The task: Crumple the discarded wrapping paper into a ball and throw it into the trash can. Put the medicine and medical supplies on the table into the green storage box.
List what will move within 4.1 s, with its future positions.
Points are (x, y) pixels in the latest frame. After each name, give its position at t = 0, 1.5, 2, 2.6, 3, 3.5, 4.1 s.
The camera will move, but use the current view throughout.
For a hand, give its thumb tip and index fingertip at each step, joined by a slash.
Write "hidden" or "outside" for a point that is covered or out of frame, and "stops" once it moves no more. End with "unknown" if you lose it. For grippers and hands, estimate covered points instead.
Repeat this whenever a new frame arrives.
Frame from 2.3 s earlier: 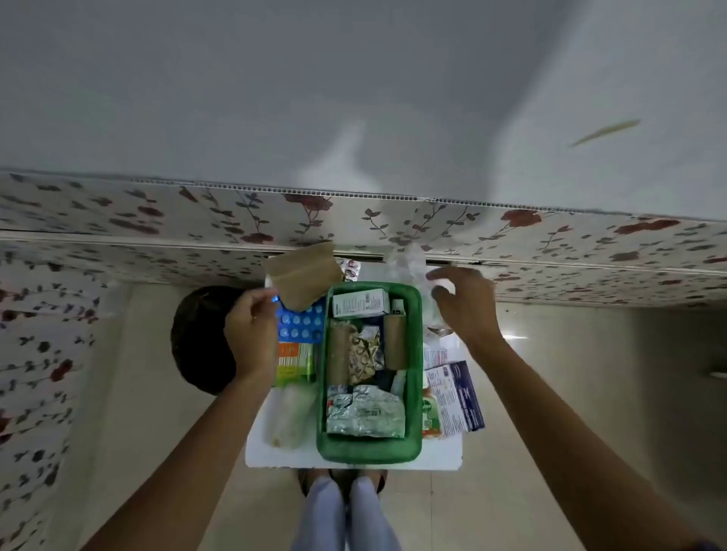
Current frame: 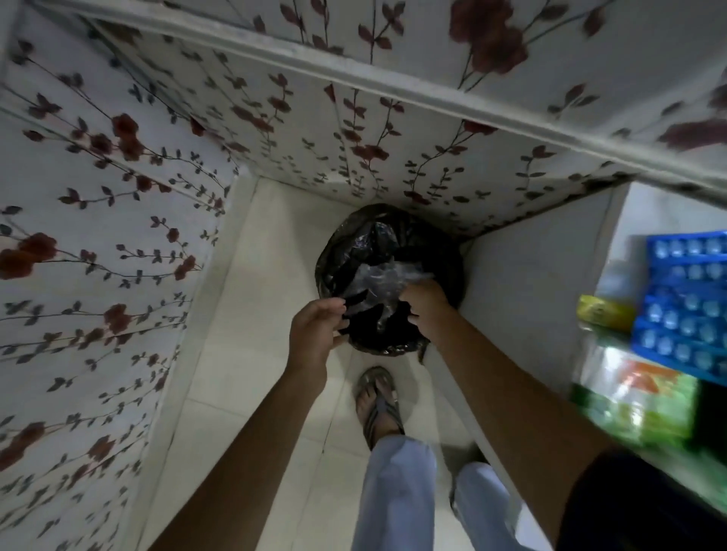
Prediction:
white gauze roll: hidden (722, 527) (672, 497) outside outside outside outside
left hand: (342, 311)/(348, 304) (706, 542)/(645, 473) (674, 521)/(614, 475) outside outside outside outside
right hand: (401, 292)/(402, 288) outside outside outside outside outside outside

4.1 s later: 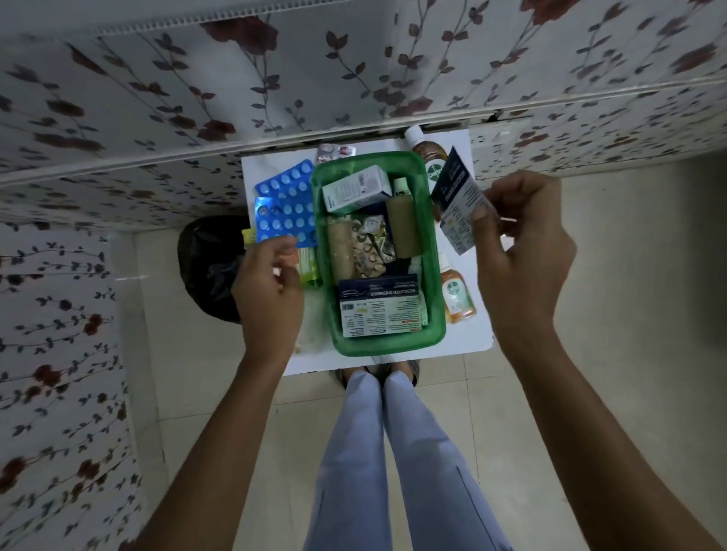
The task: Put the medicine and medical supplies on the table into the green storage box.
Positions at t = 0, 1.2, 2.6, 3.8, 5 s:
navy and white dressing packet: (460, 202) (381, 299) (381, 299) (381, 299) hidden
white gauze roll: (311, 327) (314, 277) (368, 319) (368, 319) hidden
large Dettol bottle: (431, 162) (431, 162) (419, 154) (355, 243) (348, 266)
blue blister pack: (284, 223) (284, 223) (279, 218) (273, 212) (358, 320)
left hand: (282, 259)/(293, 238) (311, 278)/(308, 250) (302, 224)/(297, 207) (265, 207)/(250, 209) (254, 262)/(258, 252)
right hand: (487, 202)/(496, 188) (471, 260)/(461, 248) (442, 172)/(436, 150) (372, 250)/(375, 210) (399, 289)/(384, 286)

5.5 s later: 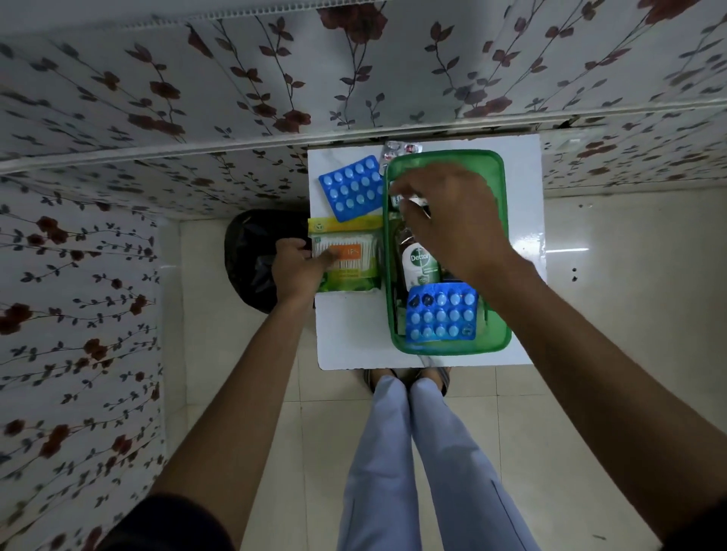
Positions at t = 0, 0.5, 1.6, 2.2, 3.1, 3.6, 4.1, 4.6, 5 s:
blue blister pack: (352, 187) (348, 204) (430, 222) (465, 306) stops
yellow-green cotton swab packet: (345, 255) (294, 278) (252, 263) (421, 227) (451, 232) stops
small silver pill strip: (401, 150) (401, 150) (401, 150) (401, 150) (401, 150) (401, 150) (402, 154) (385, 156) (363, 185)
left hand: (338, 249)/(310, 245) (302, 285)/(290, 278) (254, 272)/(243, 258) (398, 242)/(382, 220) (390, 193)/(372, 161) (371, 184)/(373, 198) (374, 174)/(389, 148) (362, 184)/(386, 146) (360, 200)/(356, 177)
right hand: (408, 195)/(395, 186) (339, 187)/(312, 170) (430, 224)/(450, 176) (514, 253)/(505, 234) (513, 193)/(522, 166) (504, 189)/(500, 175) (513, 126)/(497, 140) (519, 134)/(501, 139) (516, 135)/(498, 140)

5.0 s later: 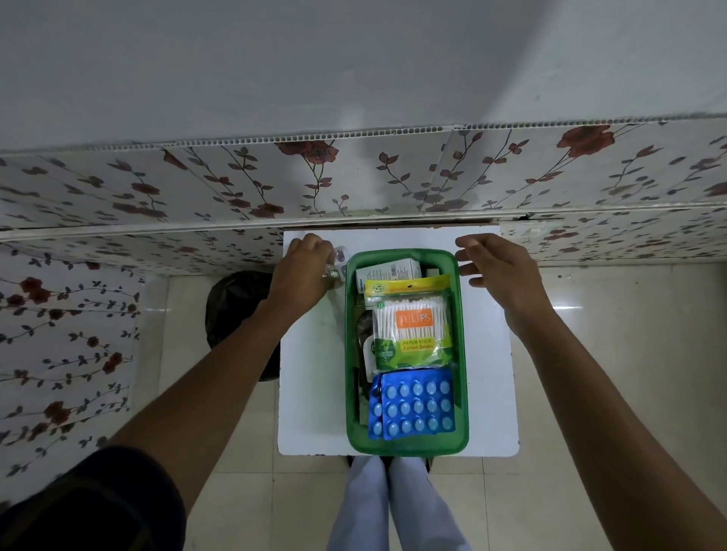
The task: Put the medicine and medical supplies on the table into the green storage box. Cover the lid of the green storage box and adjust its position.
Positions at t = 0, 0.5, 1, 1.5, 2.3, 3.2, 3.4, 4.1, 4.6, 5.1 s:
small silver pill strip: (336, 266) (317, 273) (373, 396) (374, 401) (374, 401) hidden hidden hidden hidden hidden
green storage box: (406, 352) (406, 352) (406, 352) (404, 351) (363, 351) (382, 344) (383, 339) (382, 337) (399, 339) (401, 344)
green lid with yellow label: hidden hidden hidden hidden (459, 307) (405, 327) (384, 331) (383, 328) (400, 330) (402, 334)
left hand: (332, 280)/(329, 259) (310, 286)/(313, 277) (315, 348)/(326, 335) (347, 363)/(350, 353) (306, 376)/(305, 354) (333, 311)/(336, 289) (337, 318)/(343, 302) (340, 314)/(342, 297) (358, 312)/(363, 294) (362, 407)/(353, 346)
right hand: (470, 237)/(456, 239) (453, 274)/(443, 258) (401, 422)/(368, 396) (487, 335)/(478, 311) (510, 327)/(515, 320) (388, 357)/(437, 270) (374, 359)/(422, 270) (387, 346)/(423, 272) (404, 353)/(447, 284) (445, 395)/(459, 346)

